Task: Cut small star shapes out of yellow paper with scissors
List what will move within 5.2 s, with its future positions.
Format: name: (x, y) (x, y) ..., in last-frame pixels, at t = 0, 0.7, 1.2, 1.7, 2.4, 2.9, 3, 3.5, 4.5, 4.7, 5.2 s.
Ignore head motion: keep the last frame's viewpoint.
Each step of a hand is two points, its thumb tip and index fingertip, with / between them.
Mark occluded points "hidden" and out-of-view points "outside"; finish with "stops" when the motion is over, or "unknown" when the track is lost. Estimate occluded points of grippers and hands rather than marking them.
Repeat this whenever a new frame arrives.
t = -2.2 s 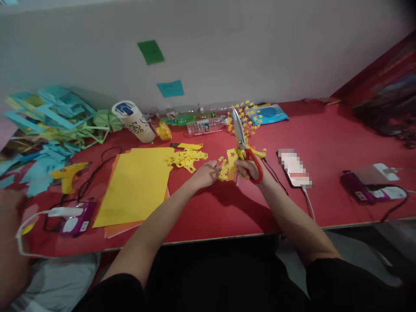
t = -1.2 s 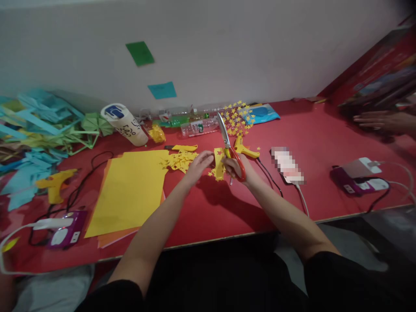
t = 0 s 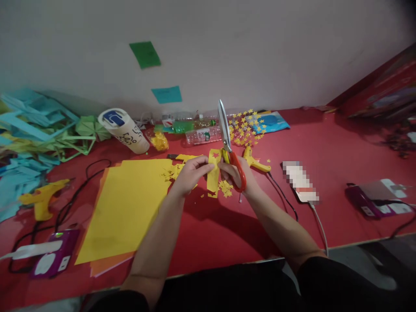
red-handled scissors: (229, 151) (232, 147) (218, 163) (219, 171) (215, 171) stops
yellow paper strip with star cutout: (213, 170) (213, 165) (185, 152) stops
left hand: (216, 165)/(209, 171) (215, 163)/(208, 171) (186, 151)/(184, 154) (185, 150)/(185, 154) (186, 151)/(184, 158) stops
right hand: (215, 162)/(224, 167) (216, 158)/(224, 165) (211, 173)/(226, 178) (212, 180)/(230, 185) (213, 182)/(225, 190) (211, 178)/(222, 190) (211, 178)/(223, 190) (209, 179)/(224, 191) (208, 180)/(227, 189) stops

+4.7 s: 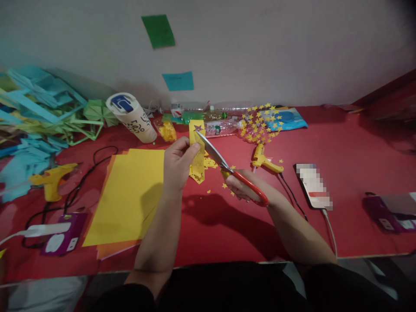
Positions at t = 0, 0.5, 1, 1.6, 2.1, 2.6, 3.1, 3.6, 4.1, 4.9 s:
yellow paper strip with star cutout: (197, 147) (197, 148) (197, 148) (199, 150) (202, 151) (205, 151) (206, 150) (206, 150) (201, 150) (183, 143)
left hand: (198, 144)/(197, 153) (199, 144)/(198, 153) (198, 144)/(196, 153) (197, 146)/(191, 158) (200, 148)/(197, 160) (201, 146)/(198, 160) (203, 144)/(200, 161) (203, 144)/(201, 162) (196, 146)/(194, 159) (188, 140)/(188, 142)
right hand: (221, 178)/(238, 187) (222, 177)/(238, 187) (221, 177)/(239, 186) (221, 180)/(238, 187) (226, 180)/(240, 188) (217, 179)/(233, 189) (215, 181)/(230, 190) (217, 180)/(233, 190) (218, 183)/(234, 190) (219, 184)/(240, 188)

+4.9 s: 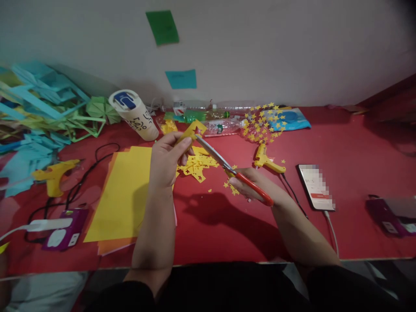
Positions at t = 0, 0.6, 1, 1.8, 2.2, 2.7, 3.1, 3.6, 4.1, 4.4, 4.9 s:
yellow paper strip with star cutout: (186, 140) (184, 146) (185, 147) (184, 147) (184, 148) (184, 148) (183, 149) (184, 150) (189, 145) (191, 147) (192, 149)
left hand: (191, 138)/(191, 140) (189, 143)/(189, 145) (191, 144)/(192, 147) (190, 145)/(191, 148) (191, 145)/(191, 150) (191, 146)/(192, 150) (192, 147)/(190, 153) (191, 148)/(191, 153) (193, 143)/(192, 149) (194, 144)/(192, 152) (195, 145)/(192, 154)

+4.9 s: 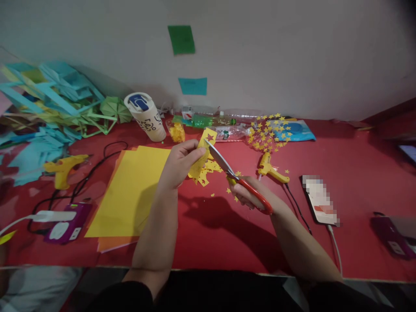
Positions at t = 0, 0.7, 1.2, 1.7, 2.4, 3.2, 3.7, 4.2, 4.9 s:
red-handled scissors: (235, 178) (236, 177) (237, 179) (236, 177) (238, 178) (245, 167) (238, 175) (234, 179) (233, 181)
yellow paper strip with star cutout: (202, 153) (202, 152) (202, 151) (204, 151) (204, 150) (220, 130) (195, 135) (183, 133) (179, 131)
left hand: (205, 149)/(201, 158) (205, 149)/(203, 154) (205, 145)/(202, 150) (203, 144)/(203, 151) (203, 145)/(202, 154) (228, 149)/(227, 170) (202, 138)/(207, 160) (196, 136)/(197, 145) (191, 140)/(192, 146)
right hand: (227, 186)/(241, 196) (226, 185)/(245, 194) (227, 187)/(245, 195) (228, 186)/(245, 196) (228, 188)/(245, 196) (238, 171)/(245, 188) (228, 183)/(240, 191) (223, 188)/(238, 195) (223, 192)/(242, 198)

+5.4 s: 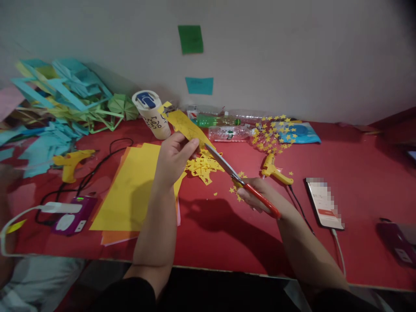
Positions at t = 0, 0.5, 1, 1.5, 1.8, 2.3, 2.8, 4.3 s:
yellow paper strip with star cutout: (187, 127) (188, 128) (190, 128) (190, 129) (190, 128) (190, 130) (194, 132) (195, 131)
left hand: (198, 140)/(197, 146) (199, 141)/(198, 148) (200, 142)/(198, 149) (200, 143)/(199, 149) (200, 143)/(199, 149) (201, 142)/(199, 149) (204, 145)/(201, 151) (206, 144)/(205, 151)

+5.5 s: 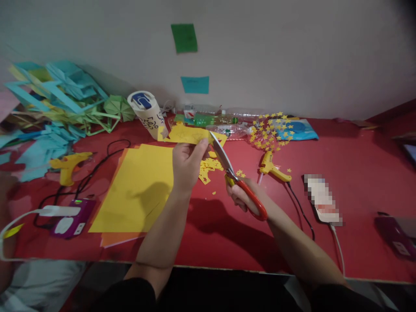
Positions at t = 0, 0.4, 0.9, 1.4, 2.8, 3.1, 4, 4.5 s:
yellow paper strip with star cutout: (192, 135) (194, 137) (195, 137) (195, 134) (207, 113) (211, 121) (213, 126) (213, 129)
left hand: (206, 138)/(207, 149) (208, 138)/(210, 151) (208, 137)/(210, 150) (206, 137)/(207, 145) (198, 138)/(197, 147) (198, 143)/(197, 149) (198, 145)/(197, 152) (196, 147)/(195, 154)
right hand: (225, 185)/(234, 196) (227, 182)/(236, 197) (225, 184)/(239, 196) (227, 185)/(239, 194) (223, 189)/(238, 196) (226, 193)/(240, 199) (226, 190)/(242, 198) (226, 192)/(243, 198)

